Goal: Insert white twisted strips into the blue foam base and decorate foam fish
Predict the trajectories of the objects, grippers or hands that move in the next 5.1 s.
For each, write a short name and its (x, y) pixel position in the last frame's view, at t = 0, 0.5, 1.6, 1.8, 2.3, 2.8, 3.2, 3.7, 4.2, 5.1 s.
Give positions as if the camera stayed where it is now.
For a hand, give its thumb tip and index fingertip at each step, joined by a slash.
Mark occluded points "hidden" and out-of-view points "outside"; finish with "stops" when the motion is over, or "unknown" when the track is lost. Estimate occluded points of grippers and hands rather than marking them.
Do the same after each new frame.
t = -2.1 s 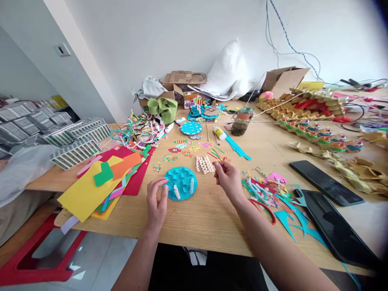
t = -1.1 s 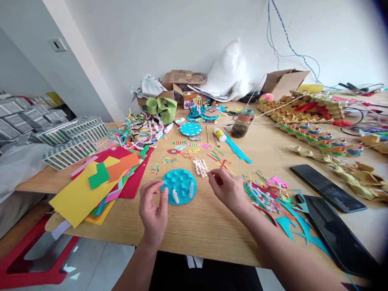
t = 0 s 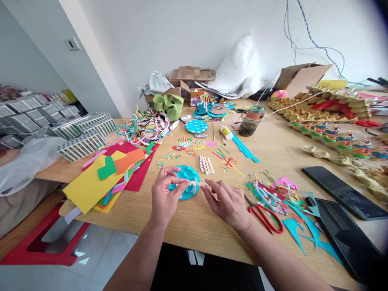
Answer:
white twisted strip: (195, 184) (196, 189) (195, 187) (196, 188) (218, 165) (213, 167) (201, 166) (201, 168) stops
left hand: (188, 182)/(187, 182) (192, 184)/(190, 180) (191, 180)/(190, 182) (192, 181)/(191, 183) (177, 175)/(171, 163) (177, 156)/(180, 159) (188, 158)/(190, 162) (189, 160)/(191, 165) (190, 161)/(191, 166) (193, 173)/(195, 171)
right hand: (206, 191)/(205, 184) (201, 195)/(199, 197) (200, 196)/(200, 199) (199, 197)/(199, 198) (214, 175)/(214, 179) (207, 175)/(209, 179) (197, 170)/(202, 174) (199, 173)/(202, 177) stops

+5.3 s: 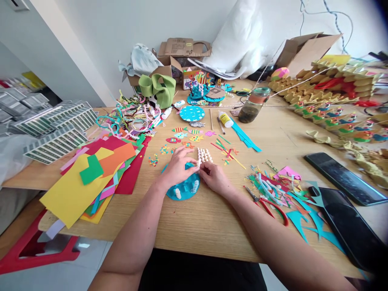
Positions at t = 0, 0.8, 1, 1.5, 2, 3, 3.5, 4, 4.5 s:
left hand: (198, 168)/(198, 165) (197, 165)/(198, 165) (197, 165)/(199, 165) (197, 166)/(198, 165) (197, 166)/(195, 161) (200, 163)/(200, 162) (201, 161)/(202, 163) stops

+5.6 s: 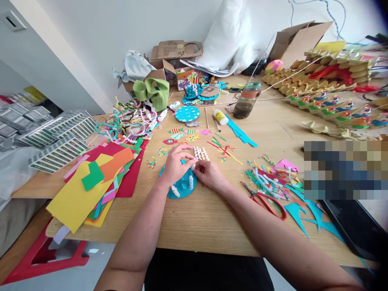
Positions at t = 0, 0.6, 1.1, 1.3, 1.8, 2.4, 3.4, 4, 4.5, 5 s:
left hand: (194, 159)/(195, 161) (194, 160)/(195, 160) (192, 159)/(193, 160) (191, 158)/(192, 159) (191, 157)/(192, 159) (190, 158)/(191, 159) (185, 155)/(188, 155) (191, 164)/(192, 162) (193, 160)/(193, 161) (193, 165)/(195, 160)

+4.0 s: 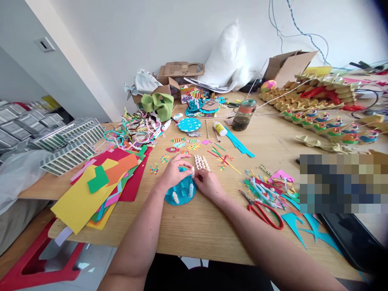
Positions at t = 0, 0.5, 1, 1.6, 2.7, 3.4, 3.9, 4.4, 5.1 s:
white twisted strip: (207, 163) (207, 163) (207, 163) (207, 163) (206, 164) (204, 154) (190, 162) (192, 166) (187, 165)
left hand: (192, 171)/(193, 169) (194, 167)/(194, 168) (194, 171)/(196, 167) (197, 168)/(199, 168) (185, 158)/(187, 159) (186, 160)/(187, 155) (192, 167)/(191, 165) (189, 163)/(189, 162) (182, 160)/(182, 160)
right hand: (196, 178)/(195, 181) (196, 178)/(196, 182) (196, 178)/(196, 182) (197, 179)/(196, 181) (210, 165)/(212, 170) (209, 161)/(210, 165) (203, 172)/(203, 172) (199, 175)/(200, 173) (202, 167)/(200, 170)

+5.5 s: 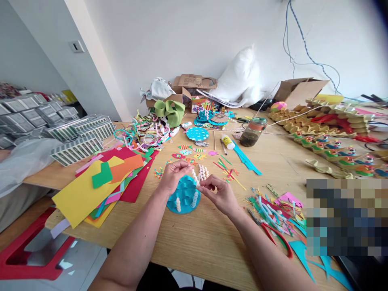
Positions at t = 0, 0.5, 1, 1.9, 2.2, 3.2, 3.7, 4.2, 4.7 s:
white twisted strip: (195, 177) (196, 180) (196, 181) (196, 182) (196, 182) (188, 183) (184, 173) (187, 162) (179, 169)
left hand: (193, 168)/(192, 170) (195, 170)/(195, 170) (195, 172)/(194, 171) (195, 171)/(195, 171) (194, 171)/(194, 172) (193, 173)/(193, 173) (186, 166)/(187, 162) (179, 169)/(179, 164) (181, 181)/(180, 174)
right hand: (198, 187)/(199, 187) (199, 187)/(199, 191) (199, 189)/(199, 192) (197, 191)/(197, 194) (197, 191)/(196, 194) (187, 189)/(188, 192) (182, 183)/(184, 186) (183, 172)/(187, 174) (181, 179)/(181, 179)

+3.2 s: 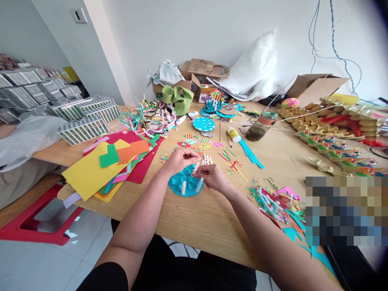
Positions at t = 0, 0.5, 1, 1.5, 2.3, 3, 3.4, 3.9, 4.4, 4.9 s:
white twisted strip: (196, 168) (194, 159) (198, 148) (188, 155) (188, 163) (188, 168) stops
left hand: (201, 160)/(201, 160) (195, 152)/(196, 149) (187, 155)/(187, 151) (188, 166)/(187, 160) (189, 169)/(188, 166) (185, 176)/(186, 174) (181, 176)/(185, 174) (183, 176)/(185, 174) (185, 176)/(186, 173) (187, 177)/(186, 175)
right hand: (193, 175)/(193, 177) (189, 168)/(190, 172) (191, 158)/(194, 160) (187, 165)/(187, 165) (187, 161)/(190, 164) (189, 167)/(191, 169) (187, 169)/(190, 170) stops

